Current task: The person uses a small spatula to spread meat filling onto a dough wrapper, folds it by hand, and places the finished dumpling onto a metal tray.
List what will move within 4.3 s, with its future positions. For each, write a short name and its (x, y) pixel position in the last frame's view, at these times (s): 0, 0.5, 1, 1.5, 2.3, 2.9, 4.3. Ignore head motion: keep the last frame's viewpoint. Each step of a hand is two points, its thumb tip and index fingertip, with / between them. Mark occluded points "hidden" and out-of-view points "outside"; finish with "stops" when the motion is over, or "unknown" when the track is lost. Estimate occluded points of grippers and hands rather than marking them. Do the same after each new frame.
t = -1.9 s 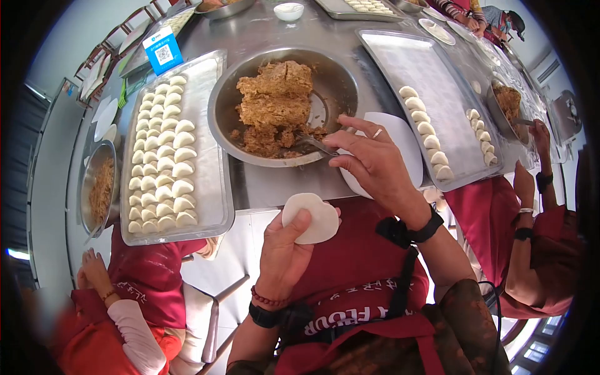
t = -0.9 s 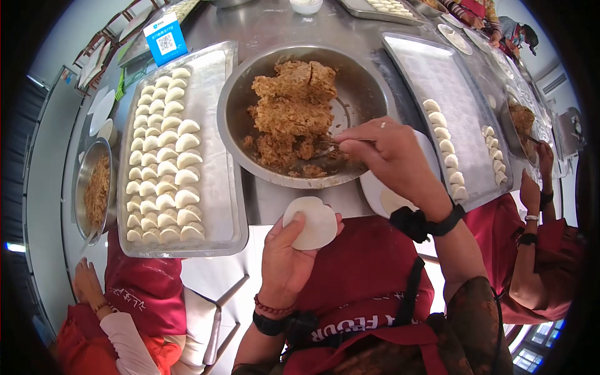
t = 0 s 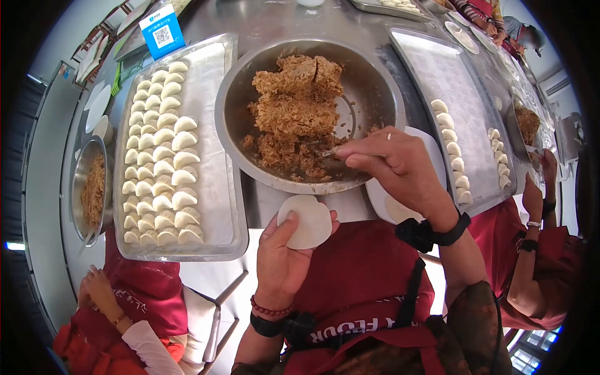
small metal spatula: (330, 153) (340, 144) (328, 127) (313, 96) (360, 150) (354, 152) (341, 157)
left hand: (292, 213)/(306, 199) (289, 212)/(303, 198) (288, 212)/(304, 198) (284, 212)/(301, 199) (289, 212)/(304, 200) (289, 210)/(306, 198) (277, 200)/(297, 179)
right hand: (352, 159)/(347, 152) (368, 147)/(357, 136) (351, 131)/(338, 125) (335, 94)/(320, 91) (371, 148)/(362, 145) (364, 156)/(355, 152) (353, 158)/(340, 154)

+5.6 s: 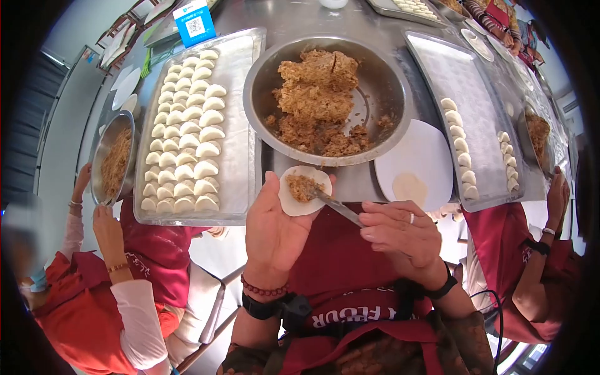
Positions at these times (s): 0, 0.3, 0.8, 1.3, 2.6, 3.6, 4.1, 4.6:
small metal spatula: (337, 206) (318, 214) (328, 216) (339, 221) (350, 104) stops
round dough wrapper: (305, 190) (312, 195) (310, 199) (309, 203) (337, 215) (379, 231) (376, 242) (375, 230)
left hand: (270, 173)/(304, 165) (269, 180)/(314, 174) unknown
right hand: (370, 243)/(364, 236) (350, 250)/(338, 245) (360, 251)/(351, 248) (366, 256)/(361, 253) (390, 144)/(389, 116) (388, 248)/(391, 242) (393, 234)/(388, 227) (400, 230)/(388, 205)

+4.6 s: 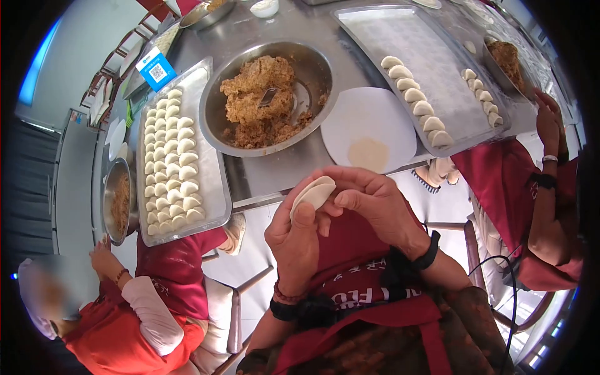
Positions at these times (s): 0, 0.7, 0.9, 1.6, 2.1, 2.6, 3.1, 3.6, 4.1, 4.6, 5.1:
round dough wrapper: (313, 197) (323, 198) (322, 203) (324, 215) (326, 222) (331, 218) (328, 224) (327, 216) (333, 209) (338, 203) (337, 203)
left hand: (307, 205)/(311, 176) (319, 207)/(316, 173) (330, 208)/(322, 176) (335, 215)/(321, 179) (339, 222)/(337, 188) (289, 201)/(338, 194) (297, 204)/(338, 202) (292, 196)/(339, 196) (319, 217)/(335, 194) (322, 213)/(317, 200) (298, 203)/(318, 189)
right hand: (339, 191)/(326, 172) (341, 185)/(332, 181) (342, 193)/(336, 186) (341, 201)/(332, 198) (341, 212)/(333, 205) (344, 209)/(342, 207) (334, 223)/(328, 213) (334, 212)/(333, 208) (341, 198)/(338, 197) (344, 192)/(340, 192) (345, 192)/(340, 192)

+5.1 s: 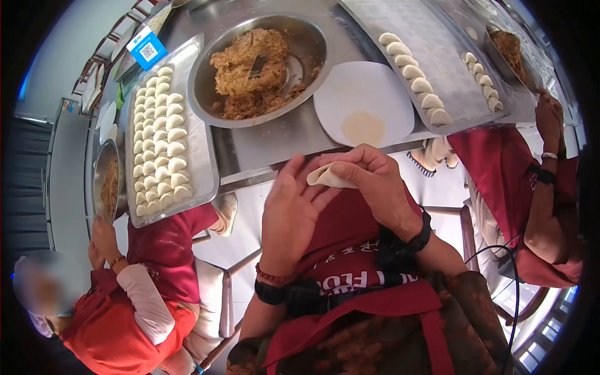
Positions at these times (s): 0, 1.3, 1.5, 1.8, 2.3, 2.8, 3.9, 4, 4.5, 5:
round dough wrapper: (330, 176) (321, 193) (318, 192) (315, 193) (322, 193) (326, 199) stops
left hand: (288, 175)/(310, 161) (288, 175)/(323, 171) (290, 176)/(319, 171) (291, 174)/(322, 171) (303, 176)/(326, 171) (293, 173)/(326, 167) (297, 174)/(329, 168) (294, 172)/(329, 167) (290, 174)/(331, 168) (287, 174)/(330, 167)
right hand: (338, 164)/(334, 165) (323, 192)/(322, 184) (322, 192)/(319, 181) (322, 192)/(321, 188) (322, 197)/(317, 176) (323, 195)/(319, 187) (325, 191)/(318, 182) (326, 192)/(318, 182) (324, 199)/(317, 191) (326, 194)/(318, 191)

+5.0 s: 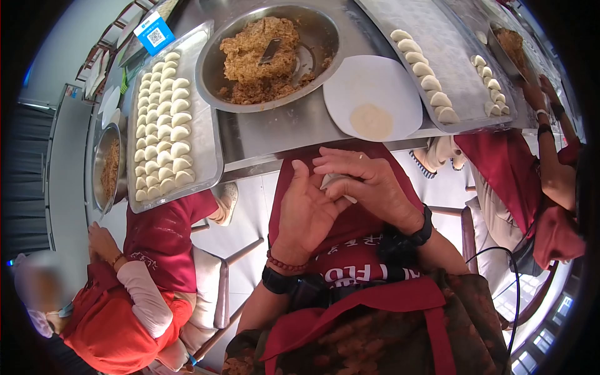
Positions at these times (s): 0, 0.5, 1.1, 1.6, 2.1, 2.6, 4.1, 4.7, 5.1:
round dough wrapper: (337, 186) (327, 181) (331, 179) (332, 177) (328, 178) (324, 179) (352, 172) (429, 30) (418, 19)
left hand: (294, 161)/(338, 156) (294, 164)/(326, 154) (314, 169)/(334, 159) (310, 167)/(333, 159) (303, 166)/(331, 154) (301, 167)/(324, 155) (302, 136)/(358, 146) (289, 97)/(308, 104) (294, 104)/(311, 110)
right hand: (333, 184)/(325, 180) (332, 181)/(325, 173) (339, 176)/(330, 167) (337, 178)/(327, 167) (336, 181)/(328, 154) (335, 184)/(325, 157) (364, 156)/(356, 154) (428, 16)/(423, 18) (411, 7)/(409, 10)

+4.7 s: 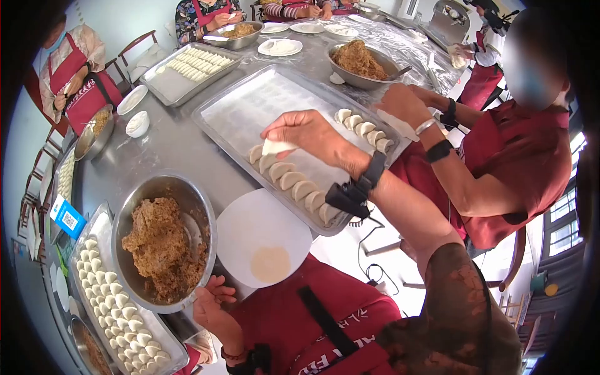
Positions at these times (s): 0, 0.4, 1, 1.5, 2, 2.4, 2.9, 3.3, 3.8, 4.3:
small metal spatula: (171, 263) (171, 263) (171, 263) (171, 263) (171, 263) (171, 263) (171, 263) (171, 263) (158, 264) (185, 271)
round dough wrapper: (277, 146) (268, 124) (250, 146) stops
round dough wrapper: (270, 263) (270, 263) (270, 263) (270, 263) (270, 263) (274, 271) (239, 320) (220, 334) (209, 335) (206, 328)
left hand: (195, 289)/(213, 278) (202, 291)/(218, 277) (205, 294)/(222, 279) (206, 290)/(221, 275) (224, 296)/(238, 289) (250, 298)/(275, 292) (226, 317)/(234, 304) (204, 330)/(209, 321) (195, 335)/(202, 323) (189, 328)/(197, 317)
right hand: (269, 134)/(265, 137) (256, 116)/(256, 119) (243, 141)/(241, 142) (247, 143)/(240, 141) (274, 285)/(256, 263) (285, 284)/(274, 270) (257, 315)/(248, 307) (210, 292)/(201, 279) (150, 275)/(155, 266) (179, 276)/(183, 271)

